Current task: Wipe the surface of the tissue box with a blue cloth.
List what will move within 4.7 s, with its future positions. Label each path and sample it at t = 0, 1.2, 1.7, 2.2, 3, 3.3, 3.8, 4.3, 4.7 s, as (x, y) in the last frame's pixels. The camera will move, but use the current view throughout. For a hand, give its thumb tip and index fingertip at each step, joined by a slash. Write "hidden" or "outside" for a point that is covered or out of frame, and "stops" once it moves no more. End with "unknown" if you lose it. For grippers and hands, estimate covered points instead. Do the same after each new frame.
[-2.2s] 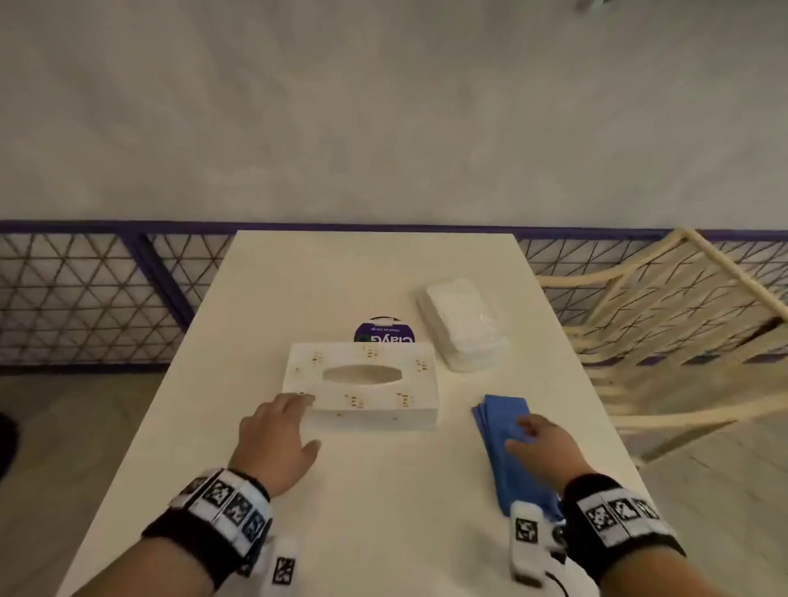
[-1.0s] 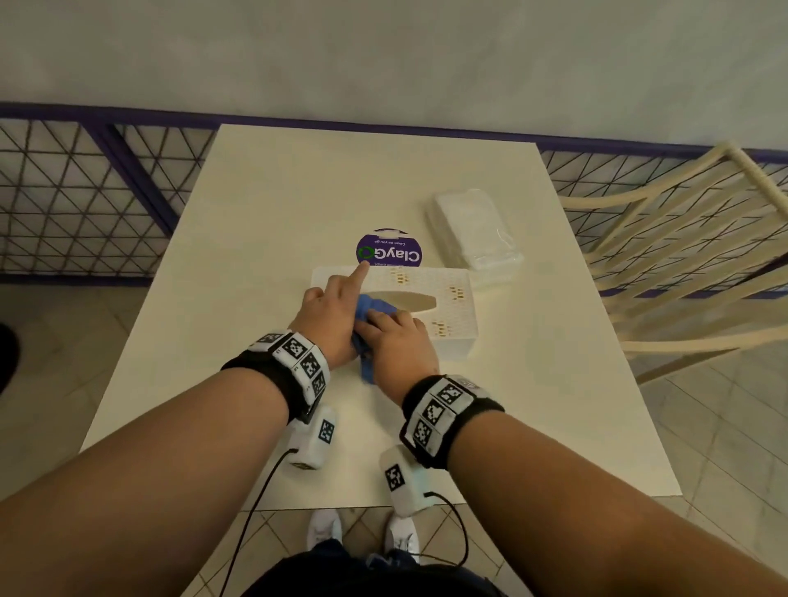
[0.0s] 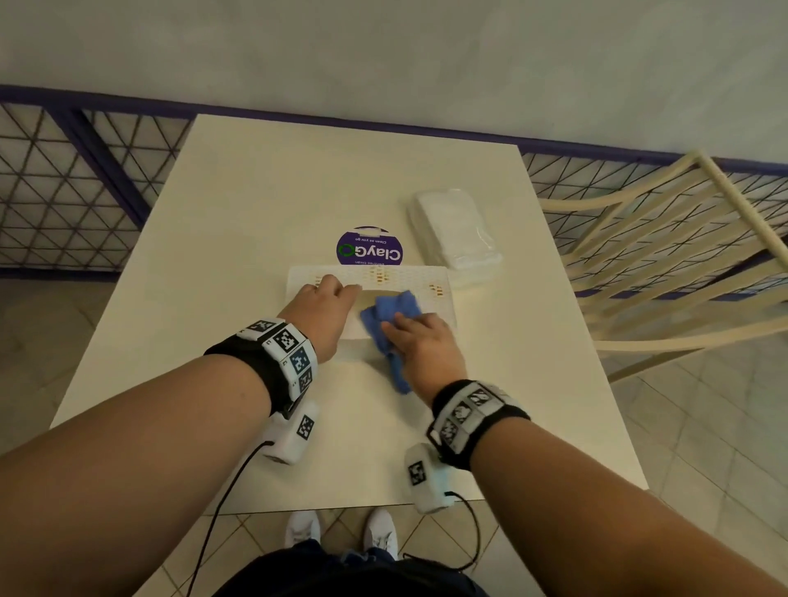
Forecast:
white tissue box cover: (372, 304) (347, 304) (346, 302) (369, 315) (352, 314) (356, 309) (358, 313) (365, 321) (368, 362)
blue cloth: (390, 327) (407, 286) (408, 311) (464, 349) (372, 292) (386, 345) (379, 358) (396, 336) (418, 326)
left hand: (329, 334)/(351, 289) (376, 331)/(389, 313) (375, 337)/(382, 315) (345, 335)/(369, 330) (381, 387)/(366, 317) (378, 383)/(354, 317) (376, 388)/(347, 308) (361, 404)/(368, 347) (370, 413)/(374, 352)
right hand: (391, 347)/(383, 336) (410, 304)/(411, 274) (404, 309)/(406, 276) (466, 326)/(441, 319) (374, 302)/(374, 271) (385, 365)/(382, 323) (383, 379)/(368, 343) (413, 339)/(394, 313) (416, 340)/(416, 329)

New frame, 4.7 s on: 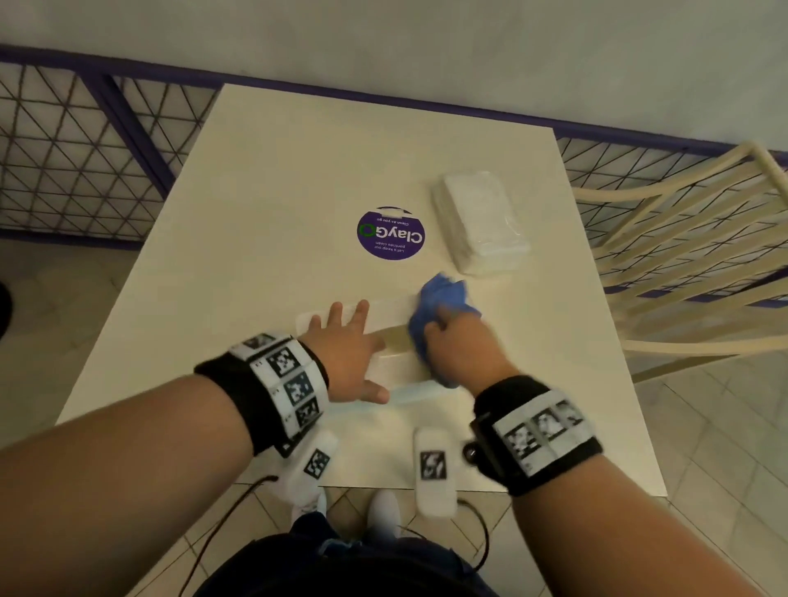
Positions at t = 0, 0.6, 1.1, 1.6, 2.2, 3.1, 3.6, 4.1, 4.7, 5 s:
white tissue box cover: (384, 345) (391, 338) (390, 330) (387, 333) (383, 331) (391, 325) (417, 302) (412, 316) (409, 314) (401, 312)
blue cloth: (437, 311) (421, 348) (431, 298) (437, 298) (431, 346) (485, 332) (486, 295) (466, 219) (473, 211) (504, 257)
left hand: (384, 396)/(390, 335) (385, 381)/(380, 342) (381, 377)/(377, 334) (383, 379)/(366, 334) (365, 401)/(362, 308) (388, 382)/(397, 325) (412, 281)/(408, 271) (399, 291)/(419, 269) (392, 297)/(409, 268) (376, 311)/(399, 278)
right hand: (435, 325)/(435, 314) (423, 373)/(427, 340) (440, 290)/(438, 264) (453, 299)/(448, 266) (446, 362)/(438, 315) (513, 332)/(494, 306) (510, 280)/(489, 262) (450, 229)/(469, 185) (461, 212)/(480, 176) (469, 243)/(471, 253)

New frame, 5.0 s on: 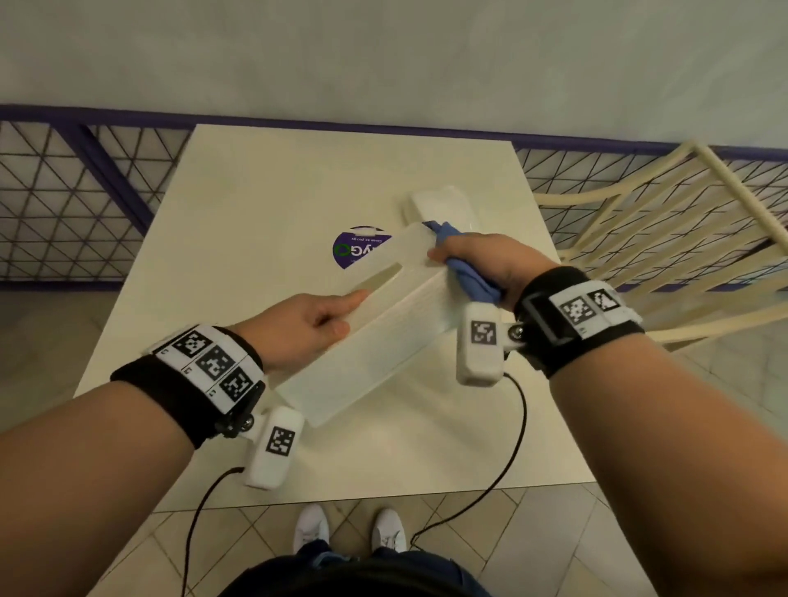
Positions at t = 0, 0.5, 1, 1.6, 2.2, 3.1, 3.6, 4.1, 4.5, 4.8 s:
white tissue box cover: (373, 322) (297, 288) (311, 298) (359, 282) (425, 274) (365, 285) (426, 298) (425, 306) (345, 297) (360, 308)
blue cloth: (463, 262) (400, 255) (386, 253) (434, 274) (327, 280) (435, 293) (320, 309) (334, 300) (440, 323) (395, 315)
left hand: (349, 324)/(369, 291) (400, 321)/(372, 245) (377, 292)/(372, 253) (326, 333)/(333, 243) (347, 300)/(348, 252) (301, 338)/(289, 259) (329, 333)/(327, 289) (329, 343)/(332, 262) (279, 342)/(280, 252) (362, 357)/(370, 241)
right hand: (428, 252)/(433, 261) (383, 224)/(396, 223) (354, 255)/(392, 209) (414, 288)/(413, 211) (293, 318)/(315, 202) (441, 281)/(443, 230) (318, 308)/(325, 241) (312, 325)/(329, 241) (429, 346)/(435, 249) (398, 341)/(389, 238)

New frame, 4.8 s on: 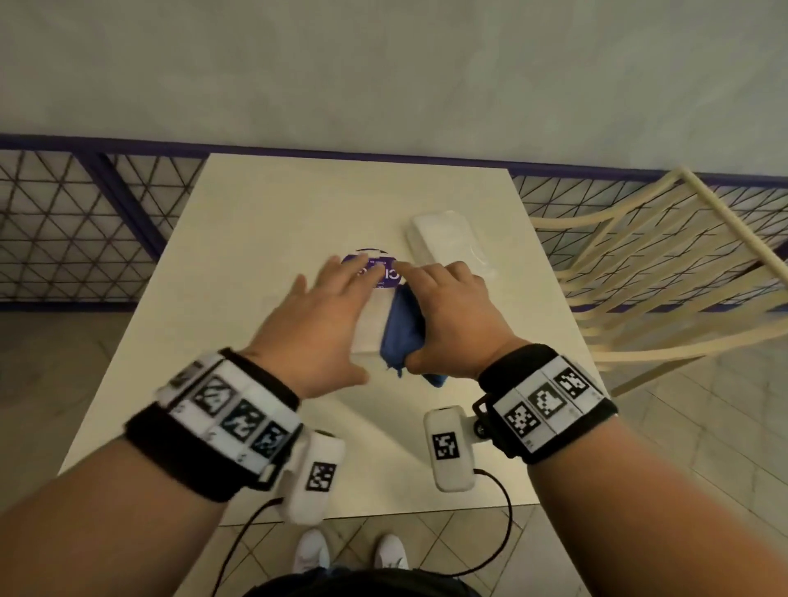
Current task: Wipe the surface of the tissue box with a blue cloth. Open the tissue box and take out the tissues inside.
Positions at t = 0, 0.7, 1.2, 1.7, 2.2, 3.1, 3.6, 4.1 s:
white tissue box cover: (369, 326) (355, 311) (344, 296) (332, 306) (349, 318) (335, 317) (335, 317) (326, 312)
blue cloth: (404, 332) (426, 330) (407, 303) (388, 298) (418, 341) (479, 360) (453, 331) (453, 331)
left hand: (372, 373)/(379, 263) (347, 347)/(343, 284) (343, 332)/(334, 269) (339, 327)/(327, 275) (332, 343)/(333, 289) (349, 372)/(374, 333) (349, 373)/(373, 338) (334, 408)/(332, 380)
right hand: (406, 357)/(397, 260) (433, 300)/(427, 259) (405, 280)/(410, 237) (363, 298)/(391, 250) (422, 297)/(411, 290) (476, 401)/(470, 363) (444, 350)/(440, 309) (336, 352)/(317, 277)

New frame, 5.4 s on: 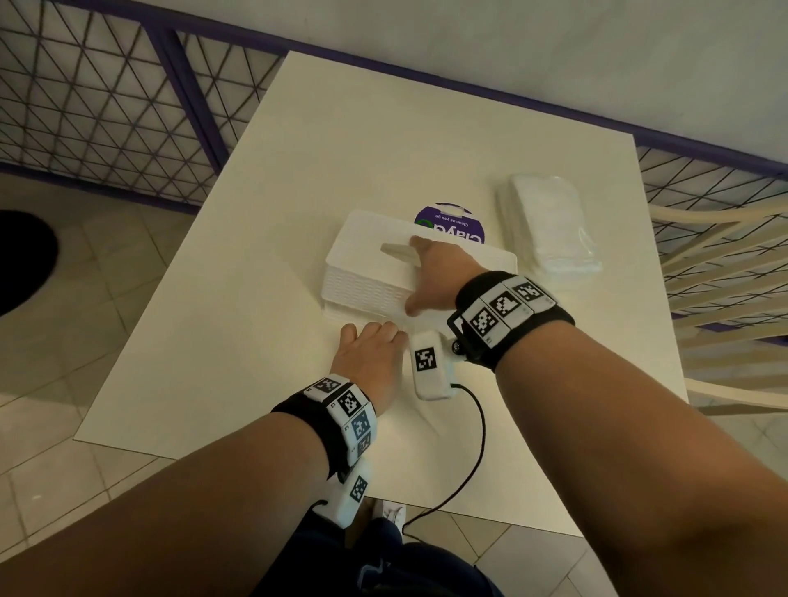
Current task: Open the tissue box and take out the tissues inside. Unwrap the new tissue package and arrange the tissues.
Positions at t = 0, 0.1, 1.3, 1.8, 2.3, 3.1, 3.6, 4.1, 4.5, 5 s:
white tissue box cover: (406, 268) (407, 266) (294, 206) stops
clear plastic tissue package: (550, 228) (550, 228) (550, 228) hidden hidden (286, 362) (268, 363) (277, 357) (270, 358) (268, 361)

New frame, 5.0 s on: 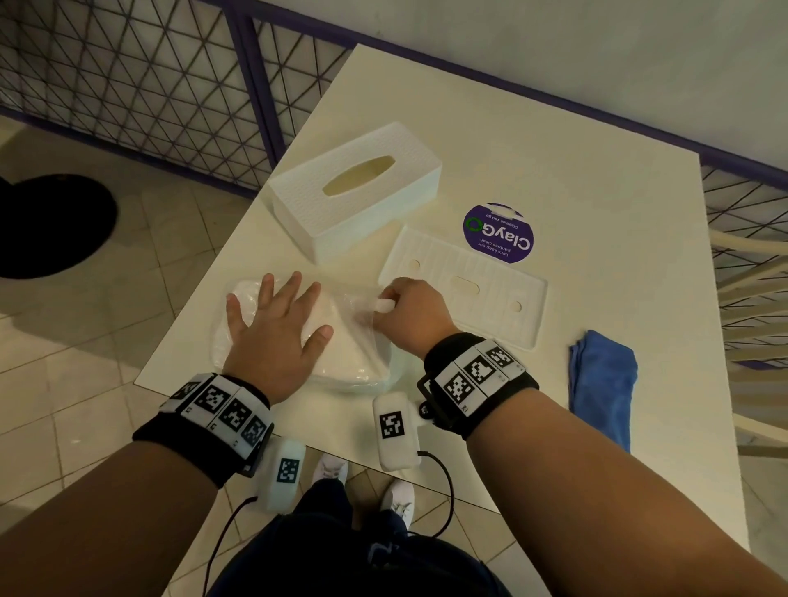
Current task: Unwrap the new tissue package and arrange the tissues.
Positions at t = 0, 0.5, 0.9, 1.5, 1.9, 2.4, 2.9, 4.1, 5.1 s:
clear plastic tissue package: (314, 335) (307, 329) (302, 327) (264, 321) (264, 321) (264, 321) (264, 321) (315, 329) (307, 319)
stack of white tissues: (332, 335) (369, 322) (414, 327) (511, 302) (522, 349) (511, 353) (474, 268) (502, 296) (502, 296)
left hand: (328, 323)/(316, 281) (322, 327)/(310, 283) (321, 330)/(310, 285) (445, 325)/(400, 235) (450, 341)/(457, 309) (445, 328)/(444, 317) (419, 241)/(405, 226) (332, 364)/(319, 264) (315, 398)/(296, 278)
right hand: (360, 314)/(379, 309) (403, 300)/(416, 308) (451, 316)/(462, 324) (555, 308)/(564, 271) (560, 385)/(581, 355) (552, 378)/(574, 355) (517, 278)/(553, 262) (383, 312)/(361, 297) (364, 263)/(376, 268)

